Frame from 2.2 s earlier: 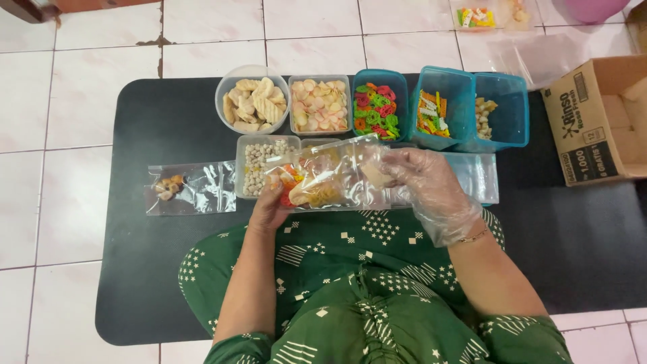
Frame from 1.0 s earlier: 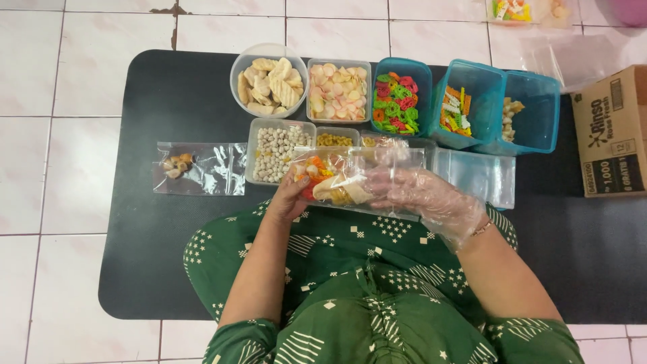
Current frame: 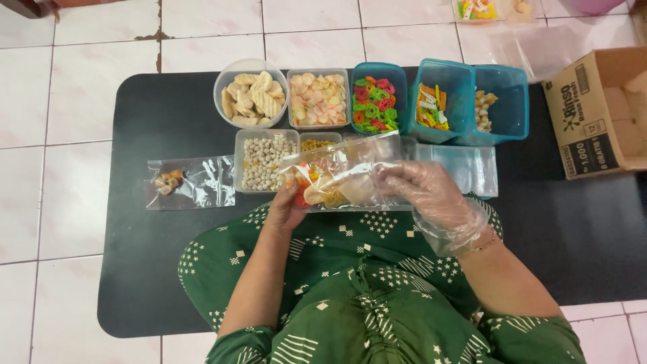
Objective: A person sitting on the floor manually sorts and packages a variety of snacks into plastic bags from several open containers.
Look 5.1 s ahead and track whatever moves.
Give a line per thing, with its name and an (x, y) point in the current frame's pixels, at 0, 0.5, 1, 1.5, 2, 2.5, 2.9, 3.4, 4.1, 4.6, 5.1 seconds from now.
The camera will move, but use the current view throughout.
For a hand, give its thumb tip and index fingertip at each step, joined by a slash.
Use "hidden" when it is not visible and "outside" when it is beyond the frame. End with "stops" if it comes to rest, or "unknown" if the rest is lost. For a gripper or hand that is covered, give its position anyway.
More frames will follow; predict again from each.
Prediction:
clear zip bag of mixed colorful snacks: (342, 175) (354, 197) (368, 222) (367, 227) (368, 226) (375, 221) (379, 225) (380, 230) stops
small sachet of beige and red seasoning: (358, 187) (375, 197) (386, 224) (387, 226) (386, 224) (385, 206) (408, 203) (403, 215) hidden hidden hidden
left hand: (296, 183)/(304, 164) (272, 209)/(318, 191) (364, 245)/(371, 213) (354, 254)/(368, 213) (356, 259)/(360, 246) (357, 255)/(363, 235) (354, 257)/(360, 245) (363, 252)/(362, 249) (364, 245)/(365, 246) (361, 231)/(370, 238) (361, 232)/(368, 239)
right hand: (391, 183)/(379, 170) (410, 169)/(396, 175) (396, 187)/(385, 193) (396, 208)/(388, 201) (398, 217)/(382, 199) (405, 199)/(393, 183) (423, 200)/(412, 185) (419, 237)/(396, 221) (418, 249)/(396, 235) (420, 232)/(411, 227) (426, 229)/(413, 217)

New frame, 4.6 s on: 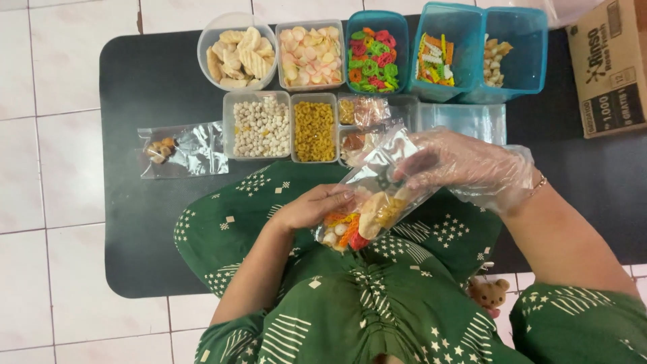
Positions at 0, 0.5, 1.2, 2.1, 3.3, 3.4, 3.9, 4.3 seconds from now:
clear zip bag of mixed colorful snacks: (372, 194) (373, 197) (376, 207) (378, 211) (332, 170) (317, 167) (287, 157) (310, 142)
small sachet of beige and red seasoning: hidden hidden hidden hidden (377, 117) (375, 111) (351, 149) (345, 141)
left hand: (350, 197)/(361, 204) (351, 198)/(360, 206) (360, 204)/(369, 211) (359, 207)/(363, 220) (304, 184)/(317, 178) (294, 183)/(305, 175) (260, 176)/(269, 160) (292, 164)/(299, 151)
right hand: (409, 196)/(401, 191) (415, 193)/(403, 180) (414, 215)/(375, 190) (417, 233)/(381, 209) (403, 110)/(407, 96) (398, 96)/(403, 82) (357, 140)/(359, 132) (367, 120)/(363, 127)

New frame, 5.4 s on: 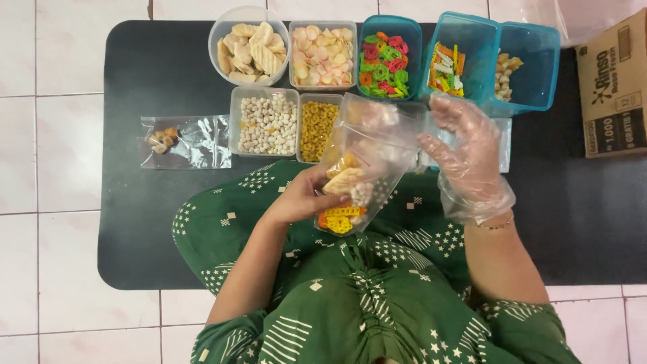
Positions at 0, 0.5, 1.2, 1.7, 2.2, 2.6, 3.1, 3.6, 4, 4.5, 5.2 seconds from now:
clear zip bag of mixed colorful snacks: (364, 167) (366, 187) (374, 207) (379, 207) (377, 207) (382, 211) (384, 213) (384, 200) (384, 210) (402, 155) (386, 158)
left hand: (345, 203)/(349, 177) (358, 213)/(362, 189) (366, 225)/(365, 208) (372, 226)/(366, 210) (366, 218)/(366, 206) (367, 223)/(367, 208) (364, 223)/(369, 209) (356, 211)/(367, 199) (345, 238)/(360, 214) (347, 204)/(353, 170) (354, 184)/(335, 137)
right hand: (417, 141)/(433, 104) (394, 159)/(394, 148) (416, 201)/(403, 215) (400, 210)/(395, 206) (398, 211)/(390, 211) (403, 224)/(391, 227) (411, 223)/(391, 220) (434, 193)/(425, 197) (422, 208)/(409, 209) (498, 116)/(453, 123) (441, 163)/(423, 161)

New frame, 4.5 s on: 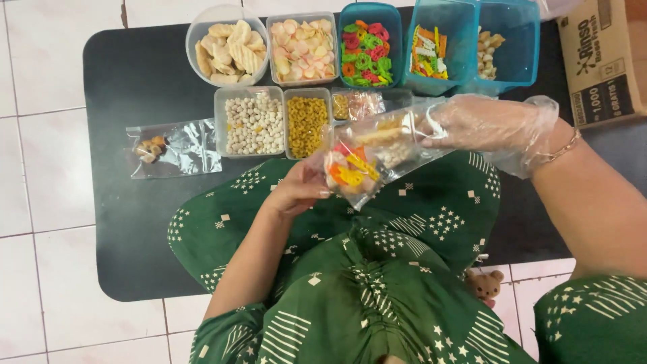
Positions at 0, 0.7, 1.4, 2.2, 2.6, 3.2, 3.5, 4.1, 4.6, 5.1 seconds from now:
clear zip bag of mixed colorful snacks: (384, 147) (369, 151) (363, 157) (357, 153) (276, 140) (268, 144) (268, 145) (278, 147) (306, 152) (313, 159)
small sachet of beige seasoning: hidden hidden hidden hidden hidden hidden (375, 139) (382, 131) (384, 132) (360, 145)
left hand: (333, 200)/(338, 166) (338, 179)/(317, 134) (321, 178)/(315, 154) (313, 176)/(308, 152) (241, 177)/(240, 138) (229, 173)/(222, 143) (228, 176)/(223, 150) (239, 176)/(236, 150) (258, 179)/(259, 156) (271, 186)/(268, 161)
right hand: (474, 100)/(432, 111) (423, 152)/(406, 151) (416, 159)/(400, 150) (424, 148)/(403, 142) (453, 97)/(443, 85) (364, 143)/(367, 131) (373, 135)/(377, 134) (387, 132)/(387, 129) (407, 125)/(404, 106) (388, 143)/(384, 128)

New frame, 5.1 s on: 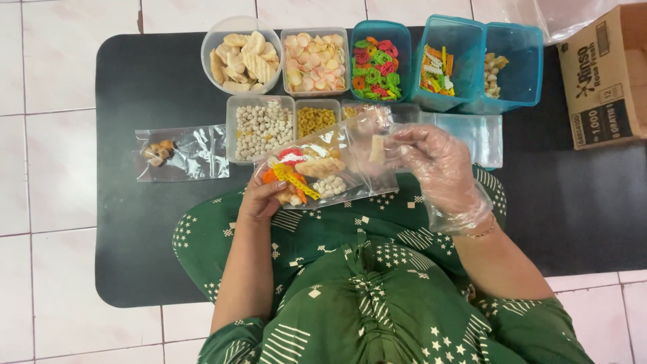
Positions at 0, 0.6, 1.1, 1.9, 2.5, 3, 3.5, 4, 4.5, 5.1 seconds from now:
clear zip bag of mixed colorful snacks: (326, 162) (341, 169) (346, 168) (350, 163) (347, 157) (306, 145) (280, 145) (282, 146) (307, 151) (359, 172)
small sachet of beige and red seasoning: (366, 144) (366, 144) (366, 144) (366, 144) (366, 144) (366, 144) (366, 144) (363, 151) (386, 140) (461, 161)
small sachet of beige seasoning: (377, 150) (365, 174) (366, 180) (356, 182) (339, 163) (296, 150) (269, 154) (270, 154) (302, 160) (351, 178)
left hand: (284, 186)/(281, 162) (299, 186)/(299, 162) (306, 185)/(304, 162) (308, 180)/(307, 158) (307, 176)/(307, 156) (268, 178)/(269, 148) (244, 176)/(244, 150) (245, 176)/(245, 149) (271, 179)/(267, 157) (313, 202)/(310, 175)
right hand: (405, 149)/(402, 135) (397, 164)/(378, 162) (398, 180)/(382, 172) (400, 167)/(374, 161) (397, 151)/(382, 121) (441, 86)/(437, 75) (361, 157)/(371, 141) (357, 153)/(368, 137) (393, 130)/(404, 137) (488, 141)/(497, 125)

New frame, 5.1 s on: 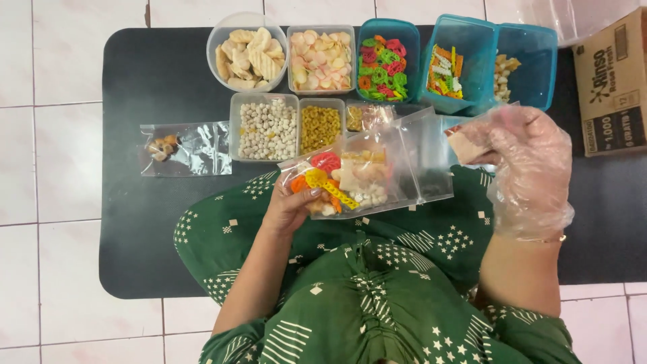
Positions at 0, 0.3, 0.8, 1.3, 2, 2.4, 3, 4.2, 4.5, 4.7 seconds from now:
clear zip bag of mixed colorful snacks: (364, 167) (369, 166) (367, 167) (369, 167) (363, 166) (365, 175) (367, 184) (367, 173) (363, 172) (350, 164)
small sachet of beige and red seasoning: (467, 143) (463, 156) (451, 161) (457, 158) (445, 162) (422, 190) (404, 197) (419, 188) (428, 173) (453, 148)
small sachet of beige seasoning: (356, 173) (358, 171) (358, 173) (353, 172) (348, 171) (353, 179) (358, 188) (352, 180) (347, 178) (336, 170)
left hand: (317, 196)/(315, 169) (320, 196)/(318, 166) (318, 193)/(316, 170) (316, 191)/(313, 168) (314, 190)/(308, 167) (317, 191)/(311, 169) (324, 194)/(318, 174) (319, 189)/(310, 169) (314, 188)/(306, 168) (302, 188)/(297, 166)
right hand: (494, 136)/(504, 120) (488, 153)/(497, 137) (475, 154)/(482, 148) (475, 148)/(480, 146) (454, 166)/(467, 157) (455, 172)/(432, 167) (424, 217)/(390, 181) (444, 180)/(442, 161) (456, 161)/(451, 150) (482, 141)/(475, 139)

